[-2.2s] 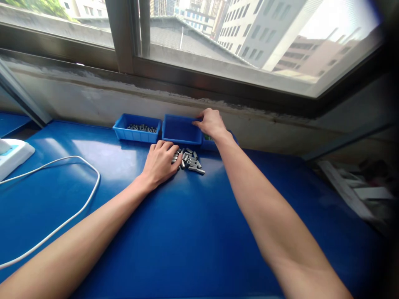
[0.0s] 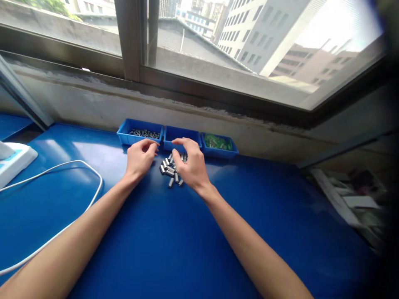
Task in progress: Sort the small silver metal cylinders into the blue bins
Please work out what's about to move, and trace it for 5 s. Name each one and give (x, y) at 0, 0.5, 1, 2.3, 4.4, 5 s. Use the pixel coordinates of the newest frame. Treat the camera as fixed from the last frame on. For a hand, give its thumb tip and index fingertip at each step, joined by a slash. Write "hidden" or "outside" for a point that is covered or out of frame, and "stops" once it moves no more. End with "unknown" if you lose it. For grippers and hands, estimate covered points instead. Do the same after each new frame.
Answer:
blue plastic bin: (141, 134) (137, 132) (136, 129) (182, 142) (136, 133) (142, 134)
left hand: (155, 144)/(160, 146) (128, 138)/(130, 138) (144, 129)/(157, 132) (186, 162)/(168, 127) unknown
right hand: (176, 150)/(171, 143) (148, 142)/(146, 139) (151, 138)/(152, 139) (187, 159)/(181, 152) (152, 143)/(148, 144) (180, 147)/(174, 143)

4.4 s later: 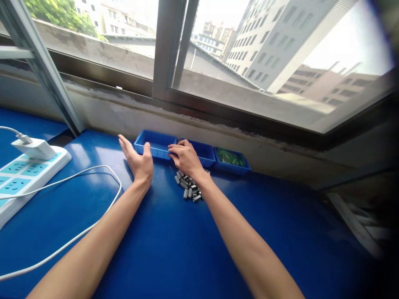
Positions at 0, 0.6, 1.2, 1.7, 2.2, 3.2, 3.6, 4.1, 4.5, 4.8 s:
blue plastic bin: (231, 161) (231, 161) (236, 168) (248, 176) (236, 174) (246, 166) (232, 163) stops
pile of silver metal cylinders: (190, 186) (190, 186) (204, 183) (206, 185) (202, 194) hidden hidden hidden hidden hidden
bunch of green plastic bags: (231, 157) (231, 157) (234, 163) (245, 171) (203, 180) (209, 185) (209, 186) (210, 186) (211, 189) (211, 189)
right hand: (168, 154)/(165, 154) (195, 160)/(189, 156) (237, 176)/(243, 174) (253, 188)/(265, 161) (228, 189)/(230, 140) (251, 174)/(262, 157) (235, 173)/(244, 160) (236, 185)/(247, 167) (240, 193)/(237, 168) (238, 189)/(236, 168)

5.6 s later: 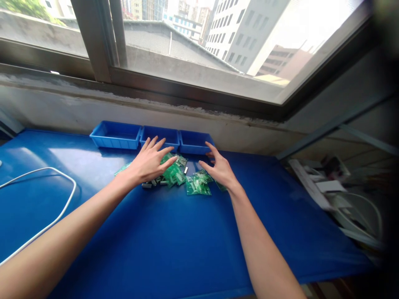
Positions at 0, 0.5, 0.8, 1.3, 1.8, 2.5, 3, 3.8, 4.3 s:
bunch of green plastic bags: (173, 170) (167, 168) (166, 167) (159, 167) (166, 169) stops
left hand: (176, 159)/(173, 148) (164, 169)/(161, 151) (163, 170)/(159, 147) (156, 165)/(160, 152) (159, 160)/(156, 143) (160, 162)/(159, 146) (158, 166)/(154, 174) (158, 166)/(152, 174) (158, 167)/(158, 169)
right hand: (201, 161)/(206, 142) (198, 168)/(208, 158) (177, 157)/(181, 146) (165, 162)/(162, 152) (185, 153)/(183, 147) (187, 152)/(191, 141) (180, 163)/(192, 176) (178, 166)/(189, 178) (193, 159)/(193, 161)

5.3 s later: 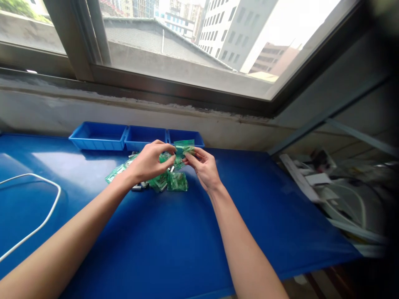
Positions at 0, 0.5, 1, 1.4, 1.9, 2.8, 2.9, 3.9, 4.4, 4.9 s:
small green plastic bag: (183, 150) (182, 134) (182, 140) (182, 140) (182, 140) hidden hidden hidden hidden hidden
small green plastic bag: hidden (176, 159) (176, 159) (176, 160) (184, 156) (186, 141) hidden hidden hidden hidden
small green plastic bag: hidden hidden hidden hidden hidden (173, 155) (176, 153) (182, 141) hidden hidden
small green plastic bag: hidden hidden hidden hidden hidden hidden hidden (164, 162) (171, 150) (179, 139)
left hand: (175, 157)/(177, 154) (171, 158)/(171, 156) (171, 163)/(169, 157) (171, 164)/(171, 155) (171, 164)/(172, 157) (176, 159)/(176, 155) (178, 156)/(179, 153) (167, 163)/(167, 161) (169, 146)/(168, 142) (176, 158)/(175, 157)
right hand: (186, 153)/(186, 149) (183, 132)/(185, 134) (180, 158)/(182, 156) (173, 165)/(179, 151) (184, 155)/(184, 147) (183, 154)/(185, 151) (181, 155)/(183, 147) (184, 145)/(191, 145) (177, 152)/(178, 148) (189, 145)/(193, 142)

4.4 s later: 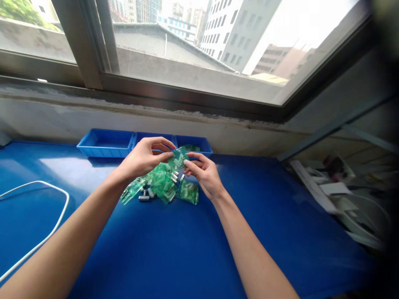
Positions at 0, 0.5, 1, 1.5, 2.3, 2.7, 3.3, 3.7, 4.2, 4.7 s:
small green plastic bag: (179, 158) (187, 146) hidden hidden hidden hidden hidden hidden hidden hidden
small green plastic bag: hidden (188, 191) (187, 185) (185, 158) (188, 147) hidden hidden hidden hidden hidden
small green plastic bag: hidden hidden hidden hidden (167, 189) (167, 190) (172, 179) (180, 162) (188, 147) hidden
small green plastic bag: hidden hidden hidden (188, 187) (188, 187) (188, 187) (188, 187) (188, 187) (189, 188) (191, 179)
left hand: (179, 156)/(176, 150) (184, 167)/(183, 166) (185, 186)/(192, 177) (185, 155)/(180, 158) (176, 186)/(171, 171) (177, 188)/(173, 178) (179, 182)/(179, 175) (185, 166)/(180, 157) (192, 195)/(194, 182) (192, 184)/(203, 172)
right hand: (186, 161)/(186, 156) (197, 153)/(201, 149) (198, 160)/(198, 158) (194, 157)/(189, 160) (191, 158)/(190, 157) (190, 160)/(189, 159) (190, 160)/(188, 160) (188, 161)/(184, 163) (200, 151)/(202, 151) (200, 156)/(198, 158)

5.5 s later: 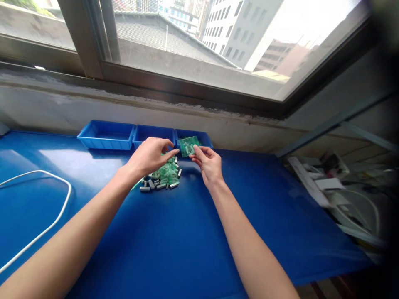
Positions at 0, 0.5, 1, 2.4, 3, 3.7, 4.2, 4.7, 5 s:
small green plastic bag: hidden (170, 168) (183, 157) (192, 139) hidden hidden hidden hidden hidden
small green plastic bag: hidden hidden hidden (180, 153) (185, 146) (190, 139) hidden hidden hidden
small green plastic bag: hidden hidden hidden hidden hidden (162, 160) (163, 158) (171, 153) (187, 145)
left hand: (180, 153)/(175, 151) (167, 178)/(174, 162) (183, 154)/(177, 155) (181, 149)/(177, 149) (172, 149)/(168, 151) (155, 160)/(164, 151) (166, 143)/(169, 132) (176, 139)/(176, 130) (172, 144)/(174, 141)
right hand: (193, 146)/(196, 148) (194, 149)/(193, 153) (194, 149)/(190, 155) (188, 152)/(185, 155) (188, 153)/(190, 152) (195, 152)/(194, 152) (192, 152)/(188, 153) (177, 160)/(174, 159) (188, 149)/(188, 152)

